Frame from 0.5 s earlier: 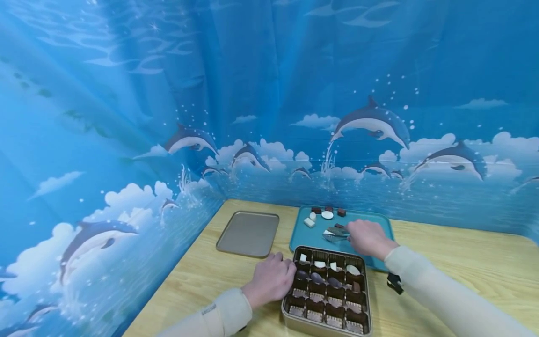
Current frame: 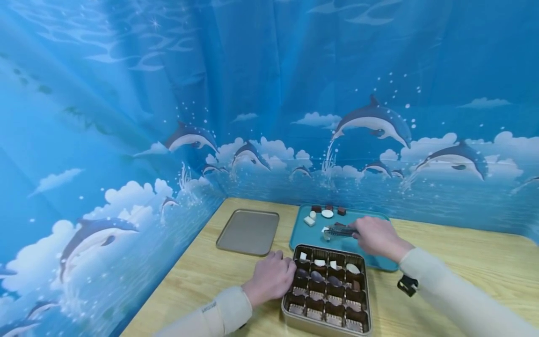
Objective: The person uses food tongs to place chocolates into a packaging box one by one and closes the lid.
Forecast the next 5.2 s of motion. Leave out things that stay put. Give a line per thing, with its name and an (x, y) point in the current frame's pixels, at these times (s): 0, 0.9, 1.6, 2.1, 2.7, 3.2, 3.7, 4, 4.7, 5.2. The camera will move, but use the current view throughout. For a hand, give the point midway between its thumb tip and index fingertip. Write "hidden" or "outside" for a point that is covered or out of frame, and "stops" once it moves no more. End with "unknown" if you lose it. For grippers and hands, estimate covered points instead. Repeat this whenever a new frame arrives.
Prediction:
metal food tongs: (341, 230) (349, 242) (356, 238) (366, 252) (373, 289) (354, 248) (343, 215) (339, 211) (338, 215) (341, 218)
white rectangular chocolate: (326, 233) hidden hidden hidden hidden (355, 298) stops
right hand: (349, 233) (358, 246) (363, 240) (375, 254) (385, 293) (361, 250) (350, 219) stops

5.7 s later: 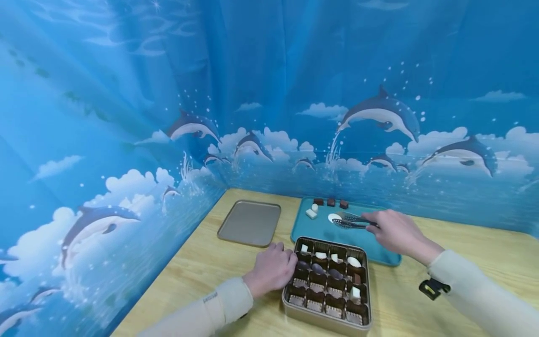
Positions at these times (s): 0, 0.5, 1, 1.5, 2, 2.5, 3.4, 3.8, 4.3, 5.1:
metal food tongs: (353, 222) (357, 252) (356, 276) (342, 232) (328, 214) (325, 213) (340, 226) (345, 223) (351, 243) (339, 241)
white oval chocolate: (334, 218) (333, 251) (335, 291) stops
white rectangular chocolate: (311, 213) (311, 213) (311, 213) (311, 213) (311, 213) (311, 212) (328, 224) (330, 222) (328, 244) (315, 283)
right hand: (363, 222) (369, 253) (370, 279) (350, 234) (334, 221) (334, 221) (353, 229) (354, 224) (359, 244) (346, 242)

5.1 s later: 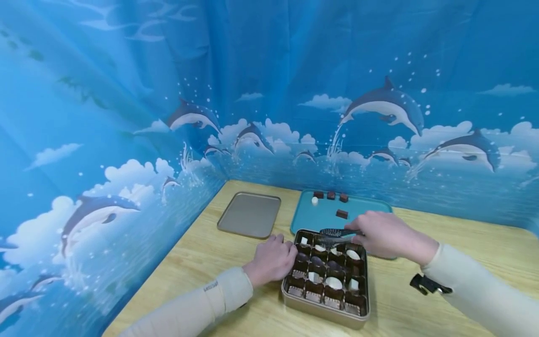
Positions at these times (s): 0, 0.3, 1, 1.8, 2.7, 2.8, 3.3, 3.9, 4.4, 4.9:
metal food tongs: (339, 235) (338, 212) (326, 199) (325, 200) (333, 212) (336, 214) (338, 218) (338, 223) (327, 251) (335, 249)
white round chocolate: (314, 200) (314, 200) (314, 200) (316, 201) (320, 211) (324, 214) (325, 217) (320, 223) (303, 256) (298, 274)
right hand: (347, 236) (344, 211) (332, 199) (331, 199) (342, 210) (345, 212) (347, 215) (347, 222) (334, 251) (342, 247)

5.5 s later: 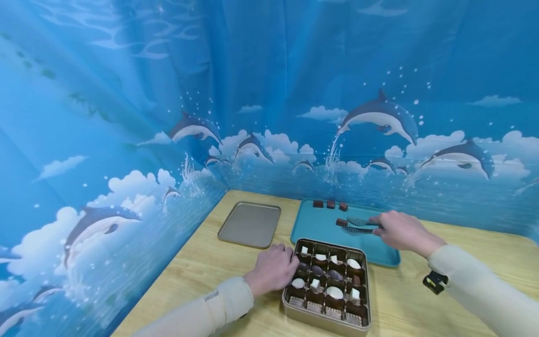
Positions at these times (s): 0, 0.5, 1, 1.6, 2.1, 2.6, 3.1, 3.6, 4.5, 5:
metal food tongs: (360, 226) (357, 222) (361, 224) (372, 248) (376, 291) (374, 295) (365, 235) (361, 210) (354, 207) (357, 217)
brown rectangular chocolate: (341, 222) (341, 223) (344, 224) (345, 246) (349, 293) (355, 316) stops
right hand: (370, 227) (366, 224) (372, 225) (382, 250) (392, 294) (388, 297) (376, 237) (370, 214) (363, 209) (367, 219)

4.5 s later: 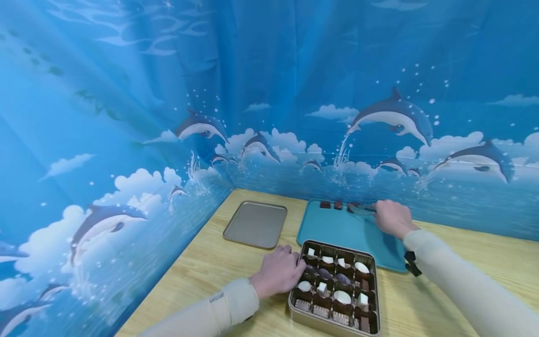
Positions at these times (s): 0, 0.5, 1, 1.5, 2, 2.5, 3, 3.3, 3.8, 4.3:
metal food tongs: (363, 209) (367, 220) (366, 221) (366, 235) (368, 268) (363, 290) (361, 224) (356, 210) (350, 205) (348, 209)
brown square chocolate: (350, 208) (353, 220) (352, 218) (347, 233) (344, 270) (342, 315) stops
right hand: (372, 211) (376, 222) (375, 224) (376, 236) (379, 270) (375, 289) (369, 225) (364, 213) (358, 207) (356, 210)

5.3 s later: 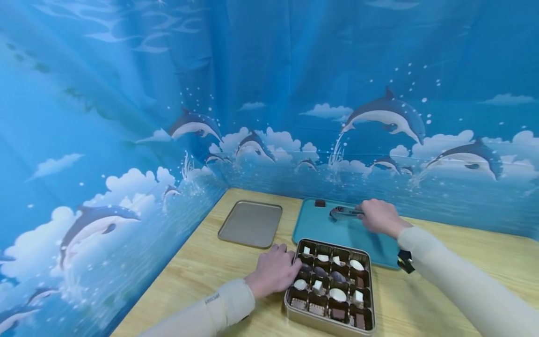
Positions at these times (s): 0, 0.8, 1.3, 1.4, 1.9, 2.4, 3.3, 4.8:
metal food tongs: (348, 213) (346, 249) (339, 289) (339, 292) (341, 251) (337, 212) (335, 204) (336, 213)
reddish-brown chocolate: (334, 213) (324, 248) (317, 289) (315, 295) (318, 309) stops
right hand: (356, 214) (357, 250) (352, 289) (351, 291) (350, 251) (345, 213) (342, 203) (346, 213)

